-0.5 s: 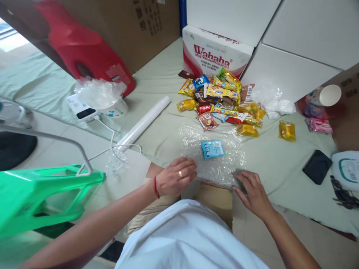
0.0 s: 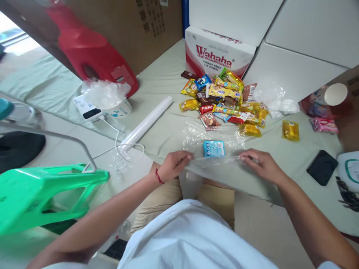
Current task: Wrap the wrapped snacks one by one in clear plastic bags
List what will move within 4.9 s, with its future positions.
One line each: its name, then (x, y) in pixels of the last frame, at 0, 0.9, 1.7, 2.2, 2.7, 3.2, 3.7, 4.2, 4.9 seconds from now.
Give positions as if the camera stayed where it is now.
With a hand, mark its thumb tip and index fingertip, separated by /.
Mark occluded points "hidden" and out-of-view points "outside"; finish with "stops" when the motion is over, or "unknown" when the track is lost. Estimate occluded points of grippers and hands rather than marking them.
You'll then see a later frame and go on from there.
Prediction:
light blue snack packet: (214, 149) (214, 149) (214, 148) (211, 150) (205, 147) (210, 146) (213, 151) (226, 155) (307, 130)
clear plastic wrap sheet: (214, 149) (215, 145) (216, 146) (212, 150) (208, 149) (217, 154) (219, 155) (226, 156) (307, 130)
left hand: (189, 157)/(193, 160) (197, 141)/(198, 141) (202, 146)/(208, 146) (201, 140)/(195, 123) (191, 131)/(188, 128) (209, 145)/(212, 152) (212, 150)/(204, 143) (224, 181)/(231, 175) (180, 145)/(182, 144)
right hand: (242, 158)/(239, 159) (216, 131)/(219, 128) (211, 132)/(216, 132) (210, 141)/(207, 143) (205, 162)/(199, 157) (207, 167)/(202, 162) (230, 158)/(232, 157) (230, 158)/(226, 151) (327, 117)/(327, 117)

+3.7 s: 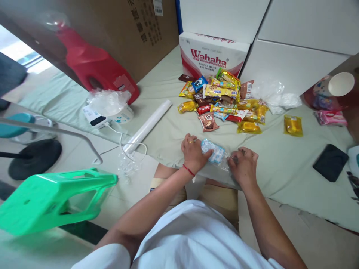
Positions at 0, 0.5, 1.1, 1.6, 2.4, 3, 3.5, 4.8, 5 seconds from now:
light blue snack packet: (213, 151) (226, 154) (311, 125) (309, 115) stops
clear plastic wrap sheet: (219, 155) (226, 155) (311, 125) (309, 115) stops
clear plastic wrap sheet: hidden hidden hidden hidden (260, 129) (219, 159) (211, 158) (204, 158) (205, 159)
left hand: (211, 150)/(202, 143) (223, 180)/(230, 173) (180, 146)/(182, 145) (182, 146)/(184, 147) (184, 147)/(187, 148) (216, 163)/(212, 162) (207, 154)/(204, 159) (191, 149)/(191, 154) (186, 150)/(187, 155)
right hand: (229, 157)/(231, 156) (228, 156)/(225, 150) (332, 109)/(333, 109) (316, 103)/(315, 101) (261, 128)/(264, 134) (224, 155)/(228, 162) (221, 160)/(225, 153) (222, 156)/(226, 158) (225, 156)/(230, 158)

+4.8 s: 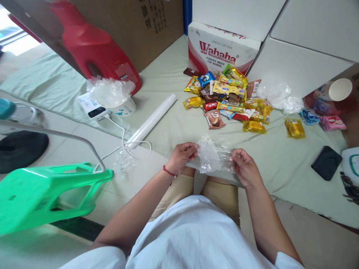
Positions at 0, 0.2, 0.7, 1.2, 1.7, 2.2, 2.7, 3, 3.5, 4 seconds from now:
clear plastic wrap sheet: (214, 155) (215, 156) (211, 155) (207, 156) (217, 146) (221, 157) (219, 154) (226, 156) (220, 156) (226, 155)
left hand: (202, 146)/(199, 151) (197, 147)/(196, 152) (182, 149)/(178, 150) (201, 140)/(199, 140) (199, 134)/(196, 137) (193, 134)/(191, 138) (207, 157)/(208, 145) (213, 146)/(215, 136) (208, 146)/(212, 135) (204, 144)/(208, 134)
right hand: (232, 154)/(235, 156) (235, 154)/(237, 156) (243, 149)/(245, 150) (220, 144)/(217, 144) (235, 157)/(229, 156) (264, 168)/(257, 166) (235, 157)/(231, 146) (248, 166)/(245, 156) (230, 145)/(229, 135) (237, 112)/(236, 105)

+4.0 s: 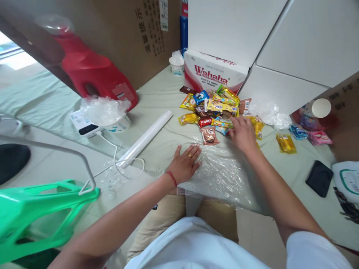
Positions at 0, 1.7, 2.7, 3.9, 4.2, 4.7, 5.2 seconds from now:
clear plastic wrap sheet: (222, 173) (215, 170) (217, 174) (216, 186) (216, 186) (214, 183) (216, 183)
green-edged wafer packet: hidden (225, 96) (244, 123) (207, 171) (207, 171) (201, 169) (215, 172)
green-edged wafer packet: hidden hidden (253, 117) (219, 163) (222, 161) (209, 171) (218, 156)
right hand: (231, 130)/(230, 123) (231, 119)/(233, 110) (245, 128)/(245, 123) (222, 171)/(220, 162) (222, 170)/(223, 160) (211, 177)/(206, 165) (219, 167)/(217, 164)

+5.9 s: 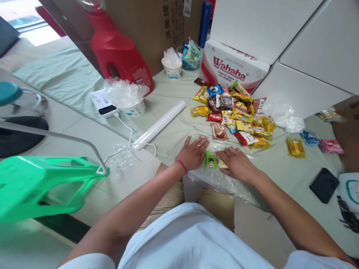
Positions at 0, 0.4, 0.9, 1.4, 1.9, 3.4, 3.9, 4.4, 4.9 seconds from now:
clear plastic wrap sheet: (220, 173) (223, 172) (222, 168) (223, 167) (224, 159) (228, 157) (218, 155) (234, 160) (224, 160)
green-edged wafer packet: (212, 160) (220, 160) (220, 160) (220, 160) (220, 160) (214, 155) (214, 157) (217, 153) (225, 160)
green-edged wafer packet: (221, 161) (232, 146) (247, 119) stops
left hand: (205, 152)/(211, 142) (205, 149)/(211, 142) (186, 164)/(195, 158) (194, 175)/(202, 162) (196, 152)/(194, 156) (203, 137)/(197, 146) (197, 139)/(191, 140) (221, 165)/(226, 162) (217, 156)/(219, 154)
right hand: (223, 168)/(217, 154) (225, 150)/(225, 137) (248, 158)/(243, 156) (243, 194)/(234, 189) (252, 165)/(249, 165) (214, 163)/(210, 153) (213, 164)/(211, 154) (216, 161)/(213, 156) (227, 145)/(227, 142)

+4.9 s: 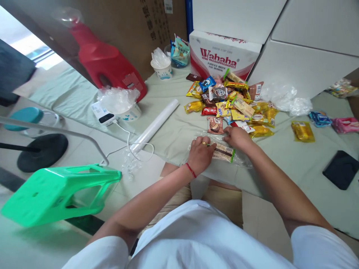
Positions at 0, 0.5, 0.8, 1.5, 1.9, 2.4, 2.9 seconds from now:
green-edged wafer packet: (222, 152) (216, 150) (215, 151) (215, 149) (216, 151) (221, 153) (229, 150)
left hand: (213, 149)/(216, 147) (211, 152)/(215, 148) (199, 137)/(195, 115) (197, 145)/(190, 136) (201, 148)/(202, 149) (215, 151)/(210, 140) (224, 157)/(222, 148)
right hand: (225, 138)/(224, 134) (224, 162)/(214, 162) (223, 164)/(220, 169) (216, 168)/(211, 157) (217, 164)/(210, 157) (240, 156)/(242, 148) (235, 158)/(235, 161)

